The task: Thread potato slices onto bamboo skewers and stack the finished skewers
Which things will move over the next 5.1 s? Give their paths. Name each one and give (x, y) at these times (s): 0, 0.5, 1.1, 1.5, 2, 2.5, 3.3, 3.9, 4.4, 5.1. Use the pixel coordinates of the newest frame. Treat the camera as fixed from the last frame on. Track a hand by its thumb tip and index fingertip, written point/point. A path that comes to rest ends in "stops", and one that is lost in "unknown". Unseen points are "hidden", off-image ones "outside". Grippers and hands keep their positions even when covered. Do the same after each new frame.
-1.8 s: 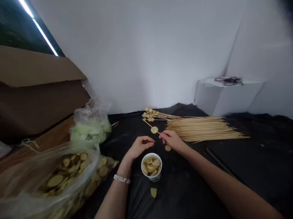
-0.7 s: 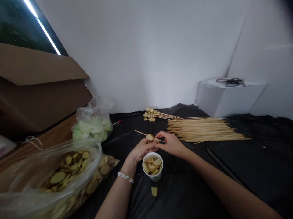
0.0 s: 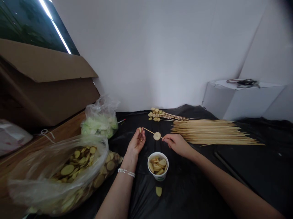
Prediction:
right hand: (164, 139)/(163, 143) (163, 141)/(162, 145) (164, 143)/(162, 147) (164, 143)/(163, 147) (164, 143)/(163, 149) (163, 143)/(162, 148) (165, 141)/(164, 146) (164, 142)/(162, 147) stops

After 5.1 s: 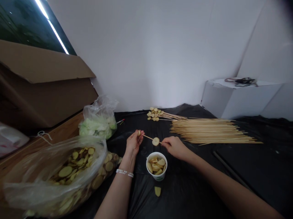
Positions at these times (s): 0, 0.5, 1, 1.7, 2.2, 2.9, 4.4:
round potato slice: (139, 133) (139, 133) (140, 133) (142, 133) (142, 133) (143, 133) (145, 133)
left hand: (138, 130)/(140, 131) (139, 130)/(141, 131) (140, 131)/(142, 131) (141, 132)/(143, 131) (142, 132)/(143, 131) (142, 131)/(144, 132) (144, 131)/(146, 131)

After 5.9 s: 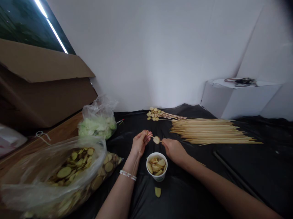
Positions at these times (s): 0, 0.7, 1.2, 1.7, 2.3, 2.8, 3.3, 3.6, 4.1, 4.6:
round potato slice: (147, 134) (151, 136) (154, 131) (155, 131) (153, 133) (153, 132) (155, 132) (154, 130) (149, 137) (149, 137)
round potato slice: hidden hidden hidden hidden hidden (160, 157) (148, 132) (141, 128) (137, 128) (138, 128)
left hand: (146, 131)/(148, 132) (151, 132)/(153, 133) (151, 131)/(153, 135) (158, 160)/(163, 157) (157, 157)/(158, 159) (160, 156)/(163, 156) (148, 133)/(148, 127) (141, 131)/(140, 129) (137, 130)/(138, 128) (138, 130)/(140, 128)
right hand: (163, 144)/(163, 149) (163, 143)/(163, 148) (166, 139)/(164, 142) (166, 139)/(165, 142) (165, 139)/(164, 142) (165, 140)/(164, 143) (166, 138)/(164, 141) (165, 138)/(163, 140) (161, 143)/(158, 145) (161, 143)/(158, 144)

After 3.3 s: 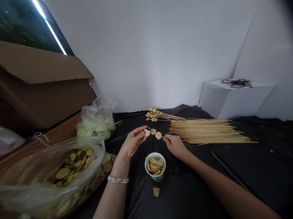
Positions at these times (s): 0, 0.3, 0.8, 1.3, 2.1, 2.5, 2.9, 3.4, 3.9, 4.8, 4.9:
bamboo skewer with a potato slice: (162, 137) (162, 137) (157, 141) (158, 141) (158, 143) (158, 142) (158, 143) stops
round potato slice: (153, 132) (153, 130) (147, 137) (148, 137) stops
round potato slice: (147, 133) (140, 128) (135, 129) (136, 129) (138, 130) (137, 129) (138, 130) (139, 130) stops
left hand: (146, 133)/(146, 128) (140, 132)/(139, 129) (136, 130)/(137, 128) (137, 131)/(138, 128) (139, 131)/(139, 130) (138, 130)/(139, 129) (140, 131)/(140, 130) stops
right hand: (165, 139)/(163, 141) (164, 138)/(162, 140) (160, 143)/(157, 145) (160, 143)/(157, 144) (160, 144)/(157, 147) (160, 143)/(158, 145) (160, 144)/(159, 149) stops

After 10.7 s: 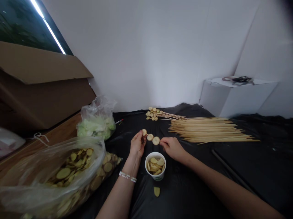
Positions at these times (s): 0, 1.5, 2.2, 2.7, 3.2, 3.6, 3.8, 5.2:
left hand: (143, 131)/(143, 132) (153, 135)/(153, 134) (153, 135)/(152, 135) (153, 136)/(152, 134) (151, 135)/(150, 134) (146, 133)/(148, 132) (148, 134)/(149, 133) (152, 135)/(150, 136)

